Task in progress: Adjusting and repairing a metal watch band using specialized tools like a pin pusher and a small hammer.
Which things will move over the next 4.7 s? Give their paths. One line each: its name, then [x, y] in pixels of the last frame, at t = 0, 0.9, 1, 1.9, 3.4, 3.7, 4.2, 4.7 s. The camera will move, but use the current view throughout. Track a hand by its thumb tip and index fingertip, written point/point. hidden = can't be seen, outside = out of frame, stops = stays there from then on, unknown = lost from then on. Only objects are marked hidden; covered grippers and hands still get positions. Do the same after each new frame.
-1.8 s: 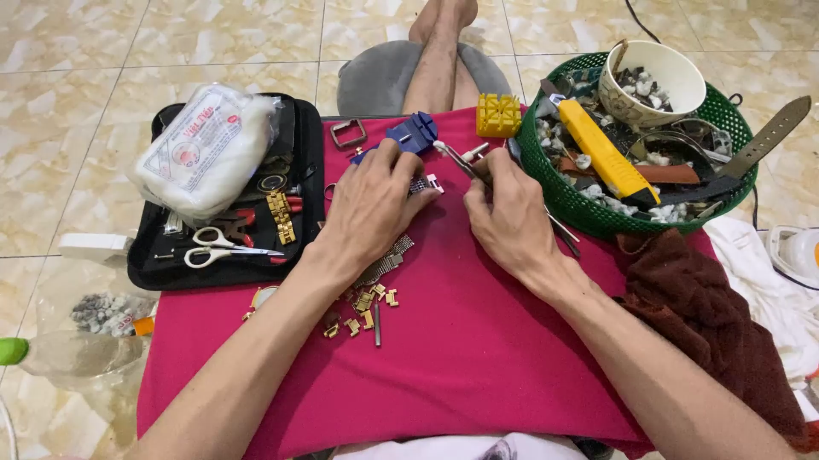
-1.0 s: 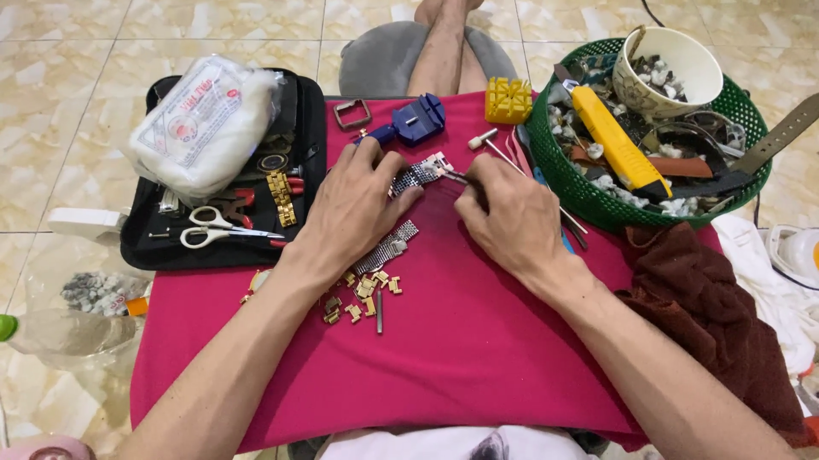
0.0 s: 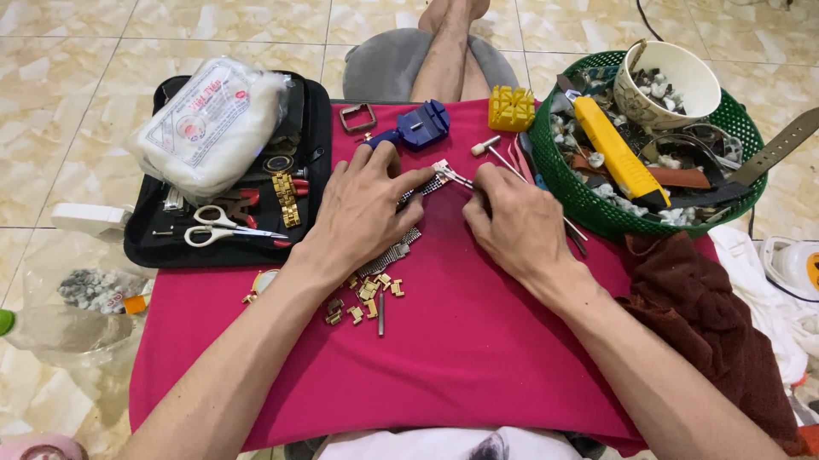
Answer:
left hand: [421, 199]/[427, 176] [419, 194]/[425, 175] [419, 195]/[425, 176] [420, 197]/[429, 176] [422, 184]/[420, 182] [422, 186]/[421, 183] [421, 192]/[421, 183] [410, 200]/[396, 181]

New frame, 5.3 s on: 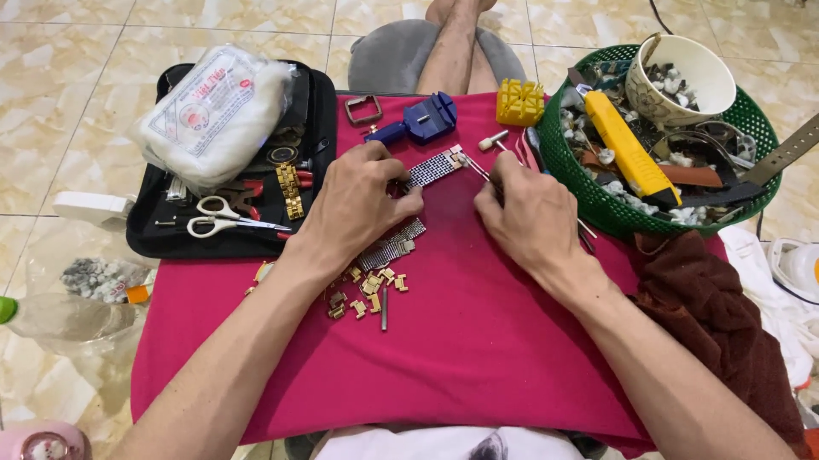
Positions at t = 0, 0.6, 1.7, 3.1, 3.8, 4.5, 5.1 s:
metal tweezers with cotton tip: [479, 169] [474, 171] [469, 168] [472, 161] [443, 173] [488, 165] [479, 181]
left hand: [424, 190]/[406, 181] [426, 195]/[407, 180] [420, 191]/[400, 174] [415, 185]/[403, 180] [415, 178]/[403, 180] [429, 196]/[423, 184] [428, 198]/[411, 179]
right hand: [489, 189]/[501, 184] [486, 188]/[497, 186] [475, 180]/[483, 176] [478, 175]/[482, 168] [451, 190]/[456, 183] [495, 178]/[502, 176] [488, 194]/[497, 190]

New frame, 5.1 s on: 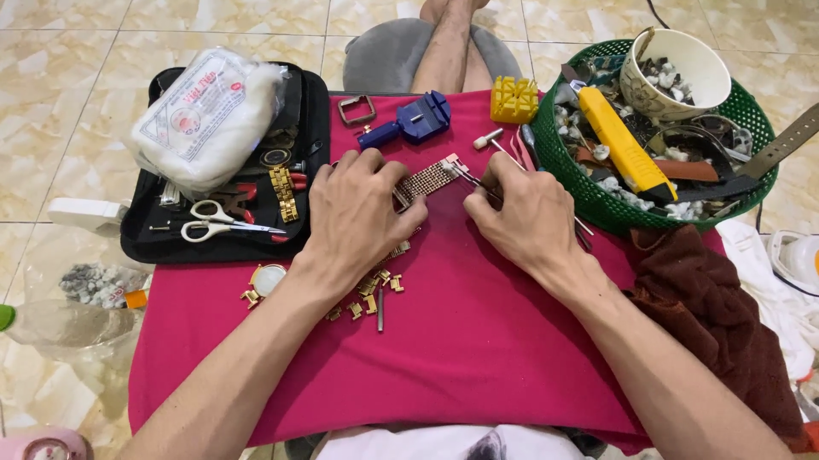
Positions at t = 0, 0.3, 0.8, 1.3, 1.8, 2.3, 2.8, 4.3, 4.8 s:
metal tweezers with cotton tip: [472, 180] [436, 191] [436, 189] [436, 190] [432, 190] [449, 177] [448, 182] [439, 190] [441, 191]
left hand: [421, 199]/[404, 179] [419, 192]/[398, 186] [412, 197]/[400, 181] [413, 196]/[401, 182] [414, 195]/[386, 179] [416, 194]/[387, 180] [416, 193]/[385, 181] [415, 194]/[389, 182] [418, 194]/[418, 179]
right hand: [481, 193]/[490, 189] [444, 206]/[453, 198] [444, 203]/[450, 194] [439, 202]/[450, 197] [437, 208]/[446, 201] [452, 190]/[465, 187] [456, 197]/[466, 193] [450, 206]/[463, 199] [450, 203]/[460, 195]

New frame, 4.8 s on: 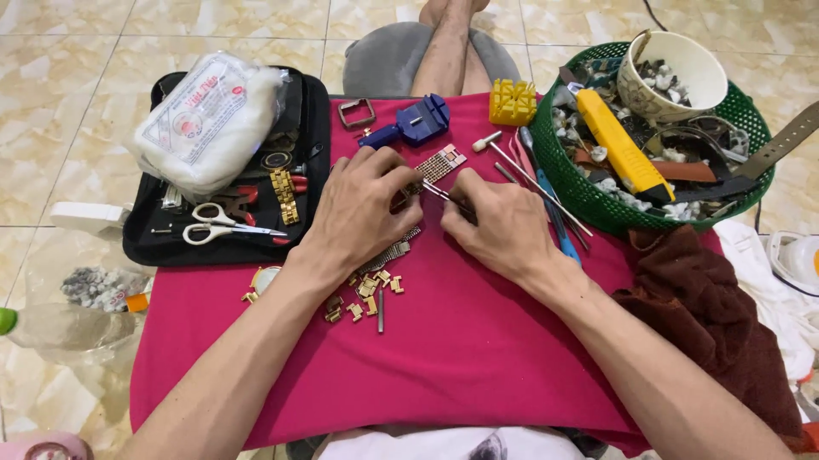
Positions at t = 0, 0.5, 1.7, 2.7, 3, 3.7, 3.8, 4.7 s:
right hand: [450, 205]/[460, 197] [449, 201]/[458, 196] [449, 199]/[455, 187] [454, 194]/[457, 191] [446, 194]/[451, 192] [436, 195]/[440, 188] stops

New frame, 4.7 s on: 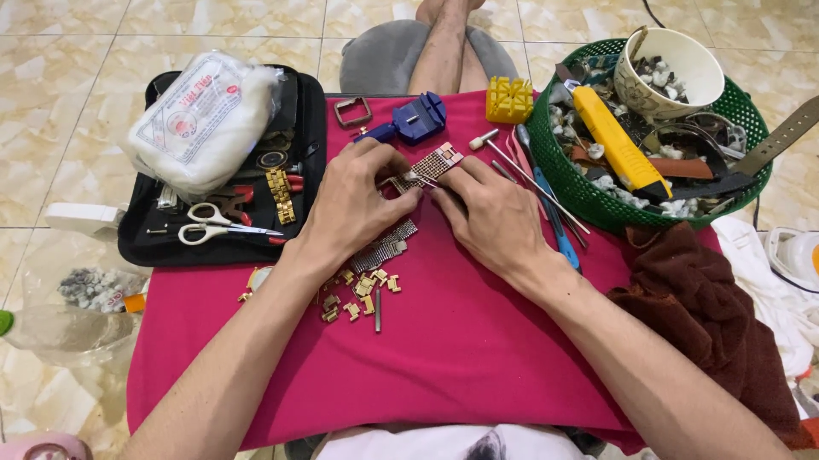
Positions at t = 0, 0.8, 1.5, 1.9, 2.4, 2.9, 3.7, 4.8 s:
metal tweezers with cotton tip: [429, 184] [435, 181] [432, 181] [447, 175] [426, 182] [445, 168] [462, 160] [475, 159]
left hand: [420, 188]/[407, 172] [421, 189]/[413, 177] [423, 188]/[406, 174] [409, 201]/[389, 179] [411, 203]/[389, 180] [410, 201]/[389, 182] [408, 206]/[391, 184] [404, 199]/[386, 184]
right hand: [433, 188]/[436, 185] [440, 188]/[444, 181] [436, 187]/[440, 185] [448, 180]/[456, 181] [434, 190]/[437, 188] [448, 173]/[452, 170] [456, 164]/[467, 167] [477, 166]/[484, 167]

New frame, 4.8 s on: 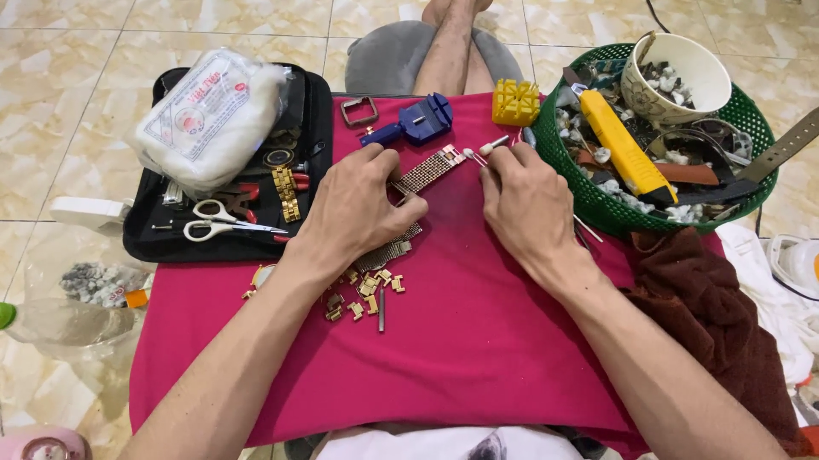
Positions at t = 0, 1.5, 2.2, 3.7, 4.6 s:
metal tweezers with cotton tip: [481, 161] [435, 181] [427, 186] [428, 182] [467, 170]
right hand: [484, 168]/[490, 169] [440, 184]/[442, 184] [433, 190]/[438, 191] [431, 187]/[438, 189] [469, 176]/[479, 178]

